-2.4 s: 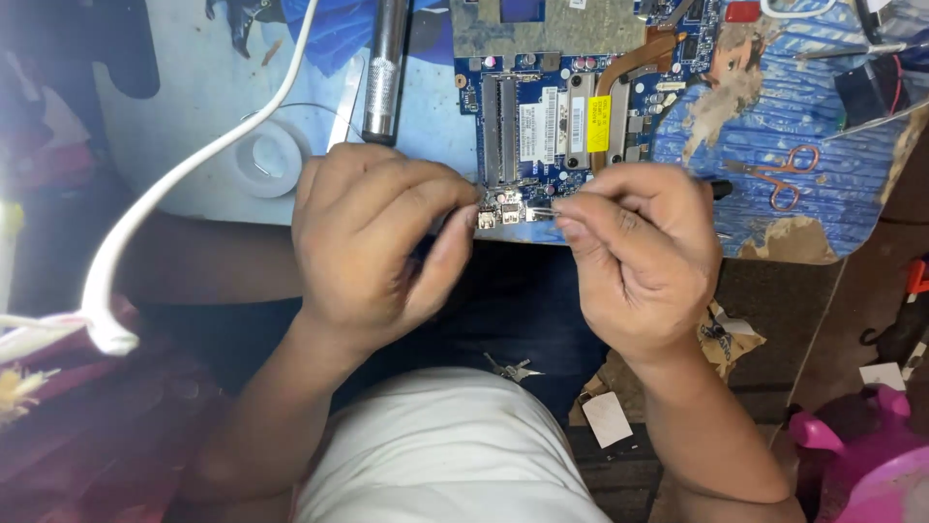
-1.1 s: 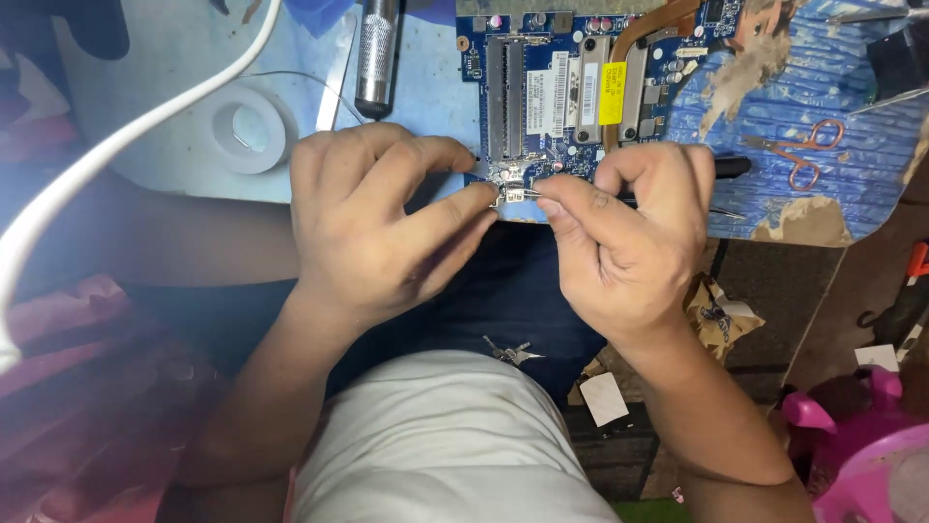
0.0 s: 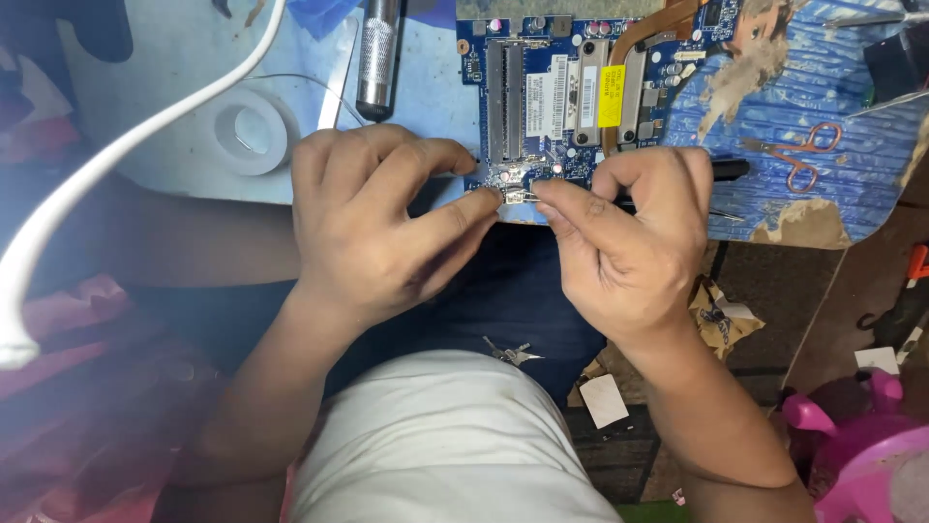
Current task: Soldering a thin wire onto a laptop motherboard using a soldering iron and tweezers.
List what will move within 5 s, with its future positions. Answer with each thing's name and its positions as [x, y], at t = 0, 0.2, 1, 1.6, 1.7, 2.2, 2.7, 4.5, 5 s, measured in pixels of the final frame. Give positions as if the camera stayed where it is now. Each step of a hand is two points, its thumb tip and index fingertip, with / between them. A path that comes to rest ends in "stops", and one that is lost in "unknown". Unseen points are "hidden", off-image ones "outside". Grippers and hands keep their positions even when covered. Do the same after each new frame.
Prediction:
curved metal tweezers: [531, 198] [531, 197] [532, 198] [532, 197] [532, 198] [534, 198] [648, 188] [880, 155] [880, 155]
left hand: [501, 193]/[489, 195] [501, 196]/[487, 198] [501, 199]/[489, 193] [499, 198]/[477, 182] [500, 199]/[477, 185] [499, 197]/[491, 193] [501, 192]/[490, 195] [424, 262]/[425, 248] [409, 268]/[411, 251]
right hand: [549, 190]/[538, 184] [552, 190]/[538, 184] [553, 191]/[539, 188] [549, 190]/[539, 187] [550, 190]/[539, 186] [551, 194]/[543, 184] [663, 196]/[675, 178] unknown

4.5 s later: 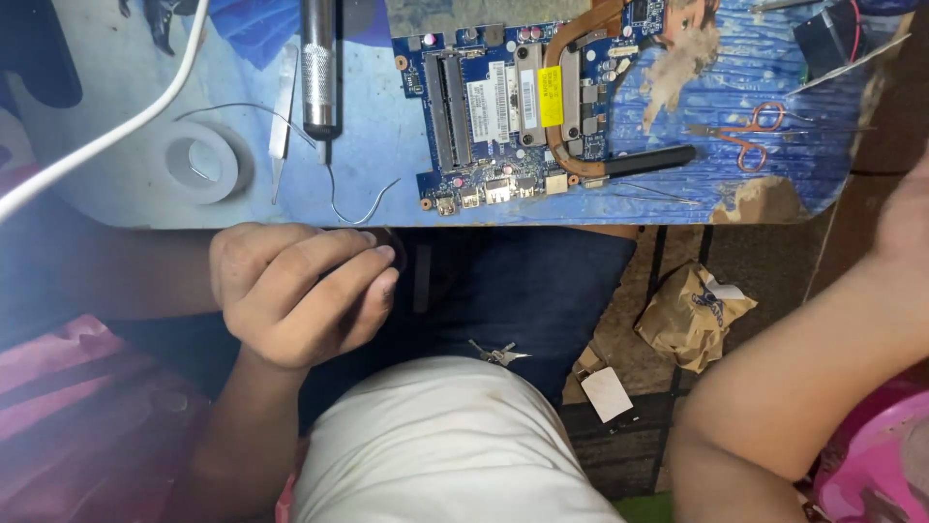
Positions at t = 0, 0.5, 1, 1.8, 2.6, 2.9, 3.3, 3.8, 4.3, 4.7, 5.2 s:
yellow-handled soldering iron: hidden hidden hidden [638, 269] [605, 272] [604, 271] [607, 270] [598, 271] stops
thin solder wire: [325, 163] [325, 163] [325, 163] [330, 174] [296, 184] [336, 181] [342, 219] [355, 182] [354, 176] stops
left hand: [386, 270]/[388, 256] [371, 278]/[375, 261] [291, 263]/[295, 243] [362, 223]/[365, 212] [336, 213]/[337, 210] [389, 207]/[400, 209] [370, 231]/[388, 228] [427, 203]/[424, 204] [427, 199]/[426, 198] stops

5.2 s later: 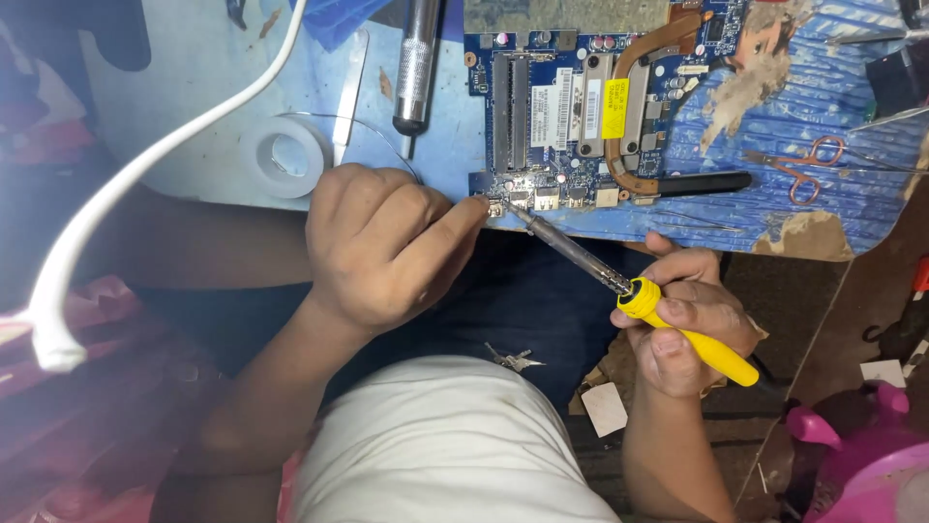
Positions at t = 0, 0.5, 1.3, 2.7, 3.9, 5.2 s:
thin solder wire: [409, 167] [409, 166] [407, 164] [392, 152] stops
left hand: [477, 199]/[477, 201] [481, 199]/[481, 199] [480, 204]/[471, 198] [486, 222]/[470, 173] stops
right hand: [665, 335]/[664, 312] [654, 338]/[655, 324] [667, 342]/[669, 326] [645, 337]/[650, 329] stops

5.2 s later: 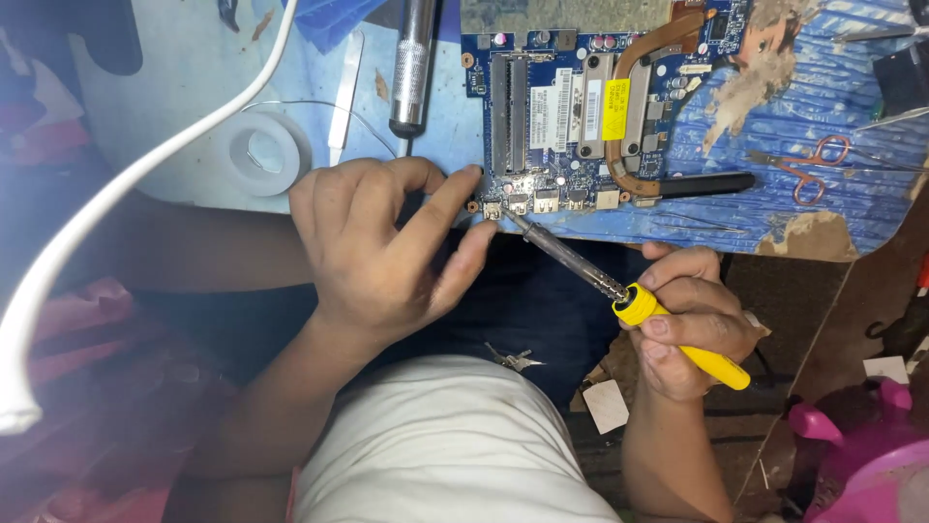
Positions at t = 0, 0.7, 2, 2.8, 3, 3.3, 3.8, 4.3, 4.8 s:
left hand: [488, 220]/[470, 174] [488, 218]/[470, 172] [469, 223]/[455, 173] [449, 210]/[449, 175] [451, 209]/[448, 175] [450, 209]/[447, 176] [451, 210]/[448, 175] [449, 209]/[446, 179] [443, 205]/[439, 188]

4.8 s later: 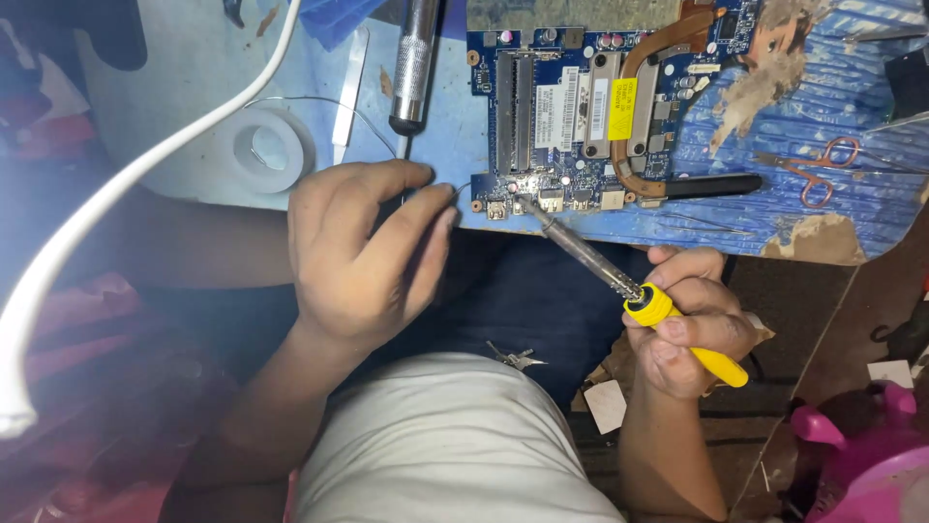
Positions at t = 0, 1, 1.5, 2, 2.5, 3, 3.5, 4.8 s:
yellow-handled soldering iron: [640, 298] [855, 332] [801, 306] outside outside [902, 340] outside [703, 303]
curved metal tweezers: [888, 171] [888, 171] [888, 171] [888, 171] [888, 171] [888, 171] [926, 177] [451, 263]
left hand: [447, 204]/[443, 187] [572, 337]/[585, 314] [307, 123]/[311, 99] [559, 216]/[560, 201] [731, 350]/[709, 338] [834, 168]/[846, 168] [893, 241]/[893, 235] [408, 285]/[436, 261]
right hand: [664, 339]/[670, 330] [862, 402]/[882, 379] [810, 367]/[829, 356] [908, 398]/outside [921, 396]/outside [895, 392]/[925, 379] [920, 398]/outside [732, 355]/[738, 343]

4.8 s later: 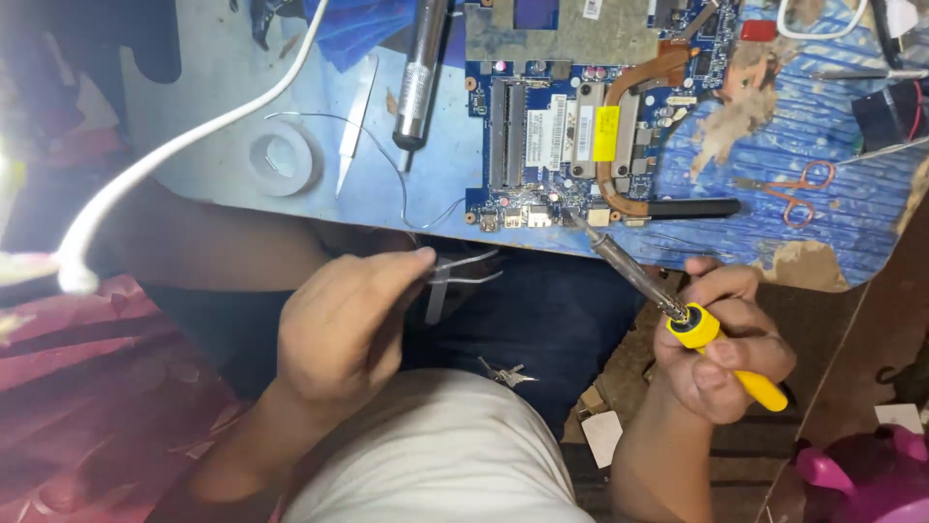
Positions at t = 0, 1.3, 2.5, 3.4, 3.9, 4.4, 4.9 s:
yellow-handled soldering iron: [682, 317] [643, 322] [622, 318] [623, 317] [624, 316] stops
curved metal tweezers: [443, 272] [454, 238] stops
left hand: [399, 288]/[426, 265] [437, 245]/[436, 233] stops
right hand: [710, 368]/[716, 355] [671, 364]/[671, 355] [646, 361]/[644, 351] [646, 359]/[644, 350] [650, 358]/[646, 347] [650, 359]/[648, 347] [659, 360]/[656, 346]

